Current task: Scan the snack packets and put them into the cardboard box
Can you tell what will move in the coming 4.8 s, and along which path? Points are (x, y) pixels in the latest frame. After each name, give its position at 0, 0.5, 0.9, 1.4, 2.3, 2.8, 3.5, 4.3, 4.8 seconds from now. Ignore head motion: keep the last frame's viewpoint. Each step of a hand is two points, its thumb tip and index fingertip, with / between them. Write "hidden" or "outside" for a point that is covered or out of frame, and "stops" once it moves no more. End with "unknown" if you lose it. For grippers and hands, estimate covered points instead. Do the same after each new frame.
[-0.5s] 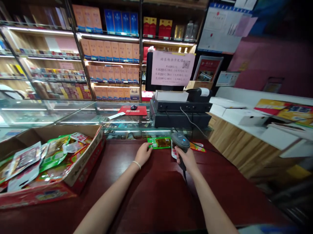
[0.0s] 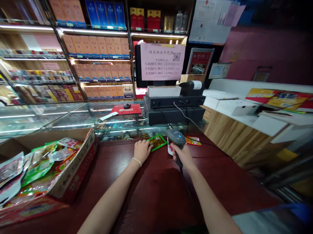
handheld barcode scanner: (177, 139) (171, 141) (164, 145) (160, 149) (144, 143) (160, 141) (199, 138) (180, 143) (174, 147)
green snack packet: (156, 143) (141, 153) (136, 145) (136, 146) (54, 150) (60, 153) stops
white and red snack packet: (170, 148) (170, 148) (170, 148) (170, 148) (170, 148) (173, 146) (176, 145) (150, 145) (151, 145)
left hand: (152, 147)/(149, 146) (137, 156)/(133, 153) (131, 150)/(127, 148) (131, 150)/(128, 148) (39, 162)/(27, 152) (68, 155)/(75, 147) (177, 149)/(168, 140) (147, 149)/(146, 149) (148, 149)/(147, 149)
right hand: (171, 144)/(173, 148) (166, 147)/(169, 151) (160, 153)/(164, 147) (157, 157)/(160, 152) (135, 152)/(142, 157) (152, 149)/(158, 153) (192, 141)/(193, 147) (174, 149)/(178, 145) (170, 154)/(171, 149)

